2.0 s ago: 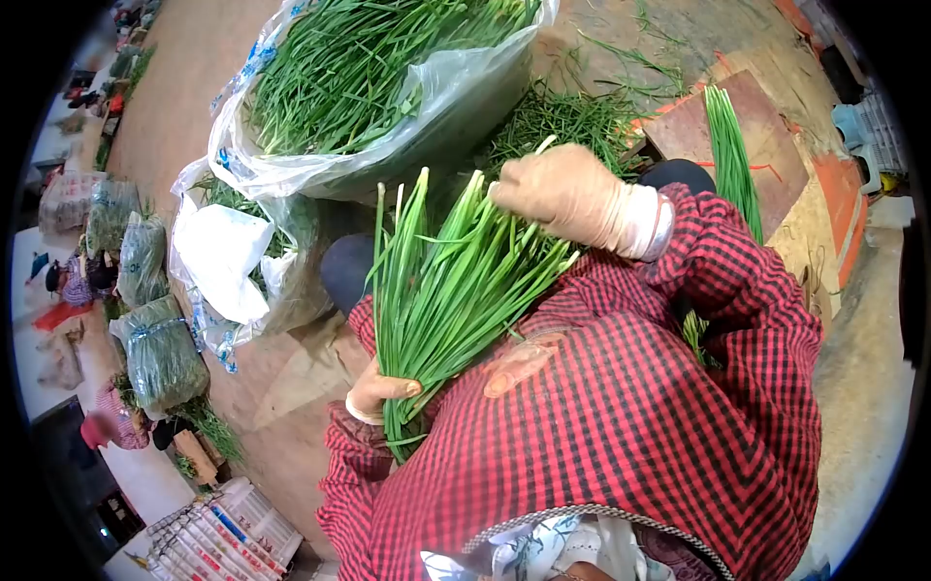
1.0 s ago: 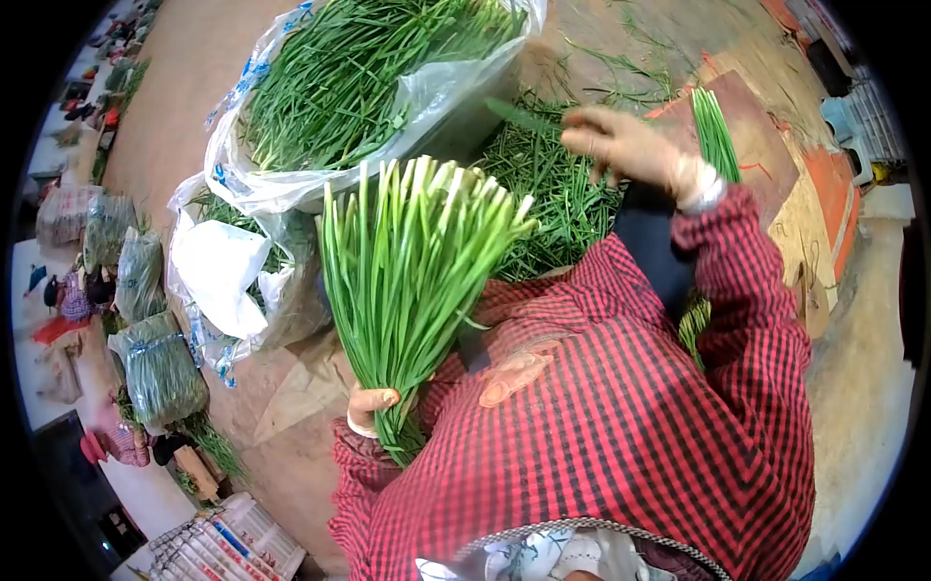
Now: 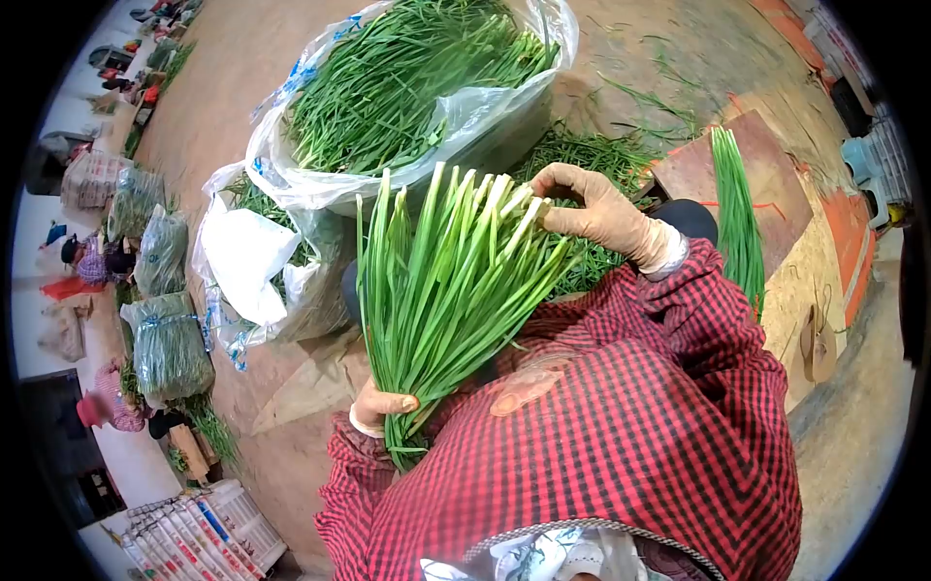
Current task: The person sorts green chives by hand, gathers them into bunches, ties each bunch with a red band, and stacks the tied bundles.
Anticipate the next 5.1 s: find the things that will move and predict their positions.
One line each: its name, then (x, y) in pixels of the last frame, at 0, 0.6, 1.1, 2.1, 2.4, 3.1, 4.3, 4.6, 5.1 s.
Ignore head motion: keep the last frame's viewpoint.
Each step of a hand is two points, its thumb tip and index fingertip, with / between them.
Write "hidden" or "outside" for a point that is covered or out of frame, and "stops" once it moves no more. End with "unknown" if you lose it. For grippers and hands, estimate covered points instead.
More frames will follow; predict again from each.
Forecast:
bunch of green chives: (441, 290) (448, 289) (448, 293) (454, 295) (450, 295) (450, 304) (453, 349) (453, 356) (471, 339)
left hand: (411, 406)/(422, 351) (428, 396)/(431, 352) (433, 400)/(440, 347) (445, 397)/(446, 351) (446, 397)/(448, 352) (430, 409)/(436, 360) (401, 384)/(426, 335) (404, 401)/(423, 349) (406, 391)/(420, 341)
right hand: (540, 219)/(534, 202) (514, 238)/(501, 211) (531, 226)/(509, 207) (523, 218)/(532, 199) (510, 228)/(514, 196) (534, 213)/(541, 206) (465, 328)/(423, 255) (456, 333)/(441, 321) (525, 214)/(499, 206)

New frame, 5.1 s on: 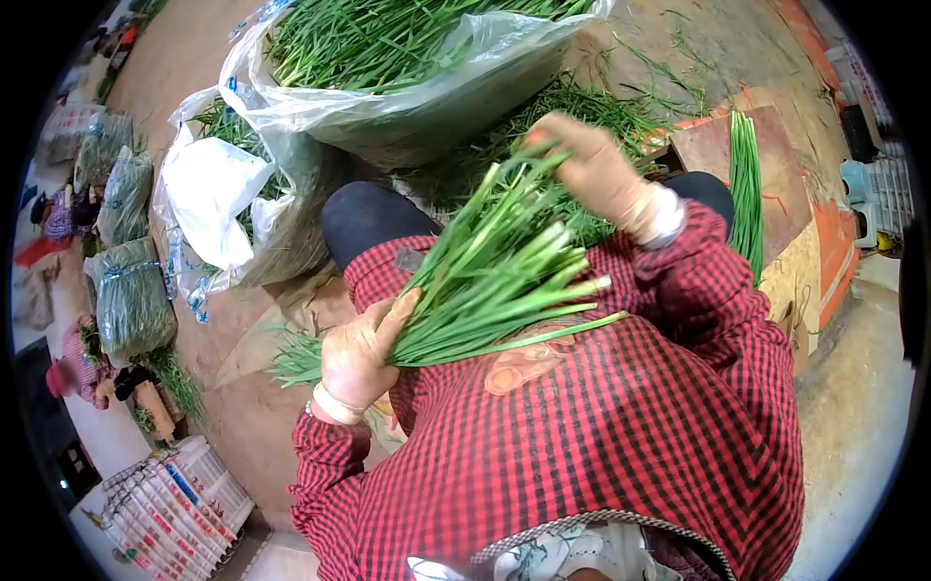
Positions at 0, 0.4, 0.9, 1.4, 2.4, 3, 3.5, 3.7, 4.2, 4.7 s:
left hand: (393, 348)/(415, 290) (389, 343)/(417, 294) (392, 337)/(426, 301) (398, 343)/(437, 309) (396, 346)/(423, 304) (398, 333)/(394, 280) (404, 342)/(408, 276) (406, 340)/(414, 280) (403, 338)/(411, 284) (397, 347)/(427, 293)
right hand: (553, 155)/(527, 141) (557, 194)/(546, 110) (595, 153)/(603, 135) (542, 226)/(545, 215) (617, 139)/(616, 143) (631, 156)/(632, 130) (508, 264)/(505, 255) (528, 242)/(526, 231) (633, 133)/(638, 85) (575, 157)/(574, 149)

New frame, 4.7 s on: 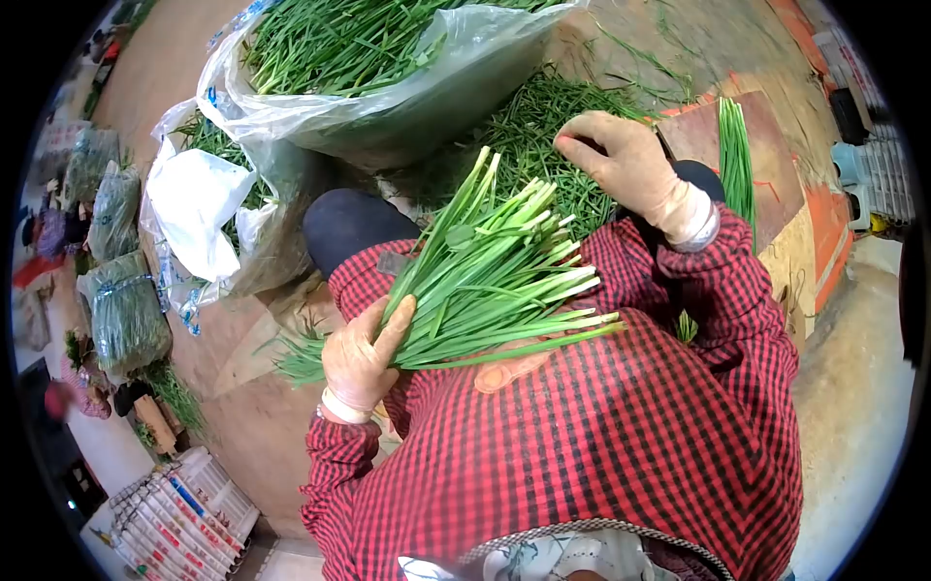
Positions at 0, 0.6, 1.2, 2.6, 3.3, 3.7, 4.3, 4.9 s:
bunch of green chives: (465, 290) (472, 293) (457, 262) (422, 209) (408, 213) (419, 200) (395, 204) (549, 155)
left hand: (387, 353)/(412, 298) (395, 341)/(411, 285) (403, 335)/(390, 280) (425, 318)/(426, 272) (388, 329)/(396, 281) (397, 337)/(414, 289) (381, 343)/(398, 297) (543, 297)/(540, 231)
right hand: (558, 151)/(556, 143) (515, 223)/(515, 223) (557, 196)/(547, 158) (572, 176)/(573, 125) (632, 130)/(644, 118) (509, 133)/(498, 119) (637, 94)/(641, 100) (628, 153)/(528, 146)

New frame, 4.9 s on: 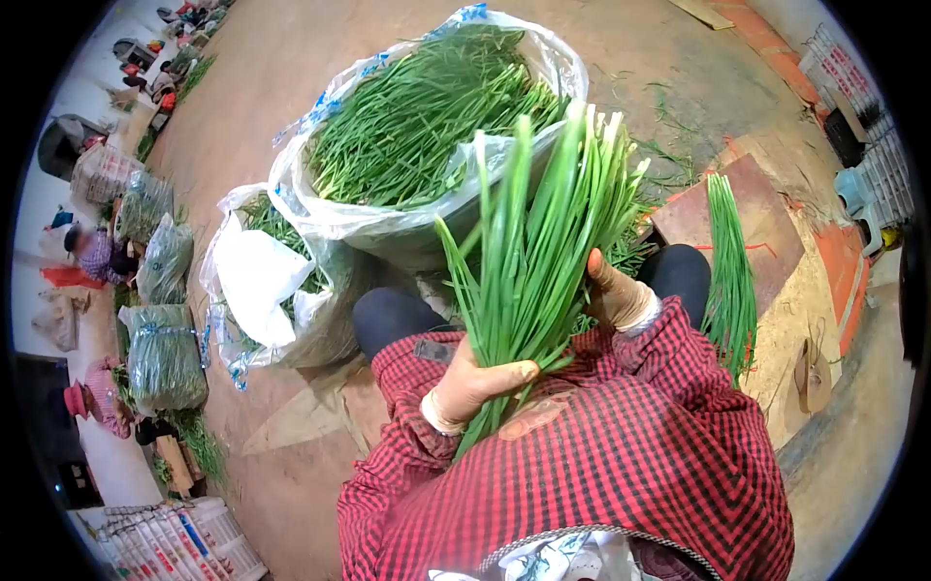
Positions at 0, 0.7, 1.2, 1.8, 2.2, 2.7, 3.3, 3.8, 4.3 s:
bunch of green chives: (535, 261) (608, 192) (523, 287) (533, 314) (516, 311) (509, 305) (444, 273) (413, 294) (516, 235)
left hand: (530, 363)/(532, 317) (561, 305)/(562, 257) (432, 252)/(474, 207) (449, 263)/(484, 216) (436, 261)/(454, 220) (424, 241)/(435, 201) (337, 239)/(333, 203) (264, 309)/(251, 282) (487, 219)/(455, 125)
right hand: (592, 252)/(526, 255) (624, 181)/(581, 193) (543, 300)/(514, 298) (473, 237)/(448, 193) (503, 184)/(497, 185) (528, 239)/(536, 247) (472, 336)/(481, 316) (562, 209)/(556, 196) (487, 245)/(488, 161)

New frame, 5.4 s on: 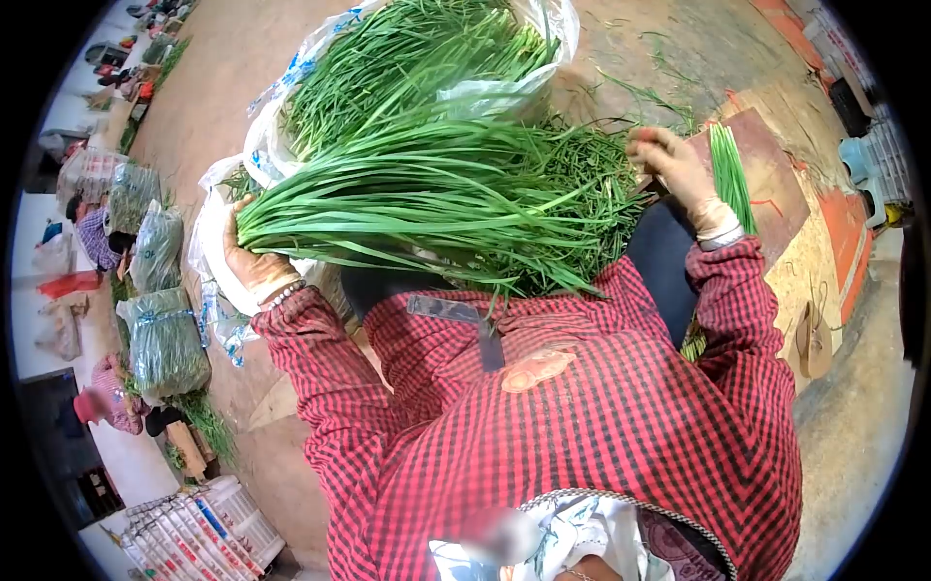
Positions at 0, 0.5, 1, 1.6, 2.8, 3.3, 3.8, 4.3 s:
bunch of green chives: (415, 200) (598, 199) (852, 170) (737, 194) (702, 135) stops
bunch of green chives: hidden hidden hidden hidden (497, 50) (496, 61) (406, 54) (380, 75)
large clear plastic bag of chives: (412, 80) (412, 80) (412, 80) (412, 80) (412, 80) (412, 80) (412, 80) (393, 72)
left hand: (233, 216)/(239, 202) (495, 76)/(475, 29) (830, 86)/(790, 37) (724, 186)/(727, 177) (522, 91)/(476, 44) (509, 93)/(470, 59) (438, 82)/(413, 66) (418, 97)/(384, 82)
right hand: (640, 148)/(633, 137) (514, 257)/(513, 72) (818, 149)/(813, 94) (730, 178)/(738, 165) (723, 174)/(740, 157) (724, 173)/(741, 153) (574, 85)/(577, 6) (508, 94)/(502, 86)

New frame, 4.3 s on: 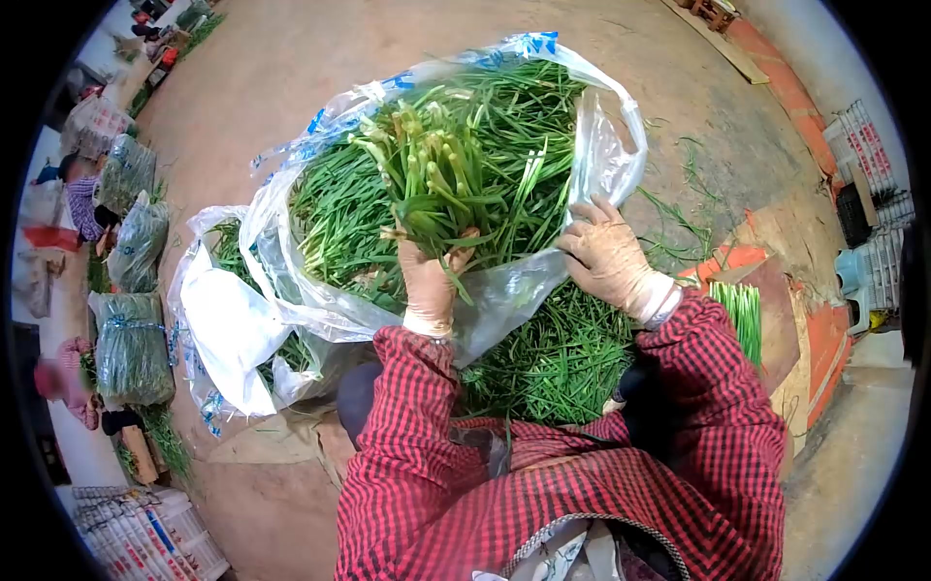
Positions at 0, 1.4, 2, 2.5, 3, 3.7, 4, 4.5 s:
bunch of green chives: (432, 196) (600, 393) (647, 403) (633, 385) (621, 396) (661, 350) (647, 343) (627, 407)
large clear plastic bag of chives: (448, 196) (415, 275) stops
left hand: (473, 243)/(434, 206) (636, 418)/(679, 364) (612, 392)/(641, 396) (630, 377)/(656, 383) (644, 418)/(658, 418) (628, 426)/(647, 438) (632, 419)/(648, 442) (630, 391)/(638, 394)
right hand: (569, 255)/(564, 241) (584, 509)/(714, 330) (615, 386)/(636, 364) (593, 374)/(605, 344) (580, 405)/(585, 388) (673, 357)/(677, 334) (680, 358)/(688, 327) (622, 458)/(647, 424)

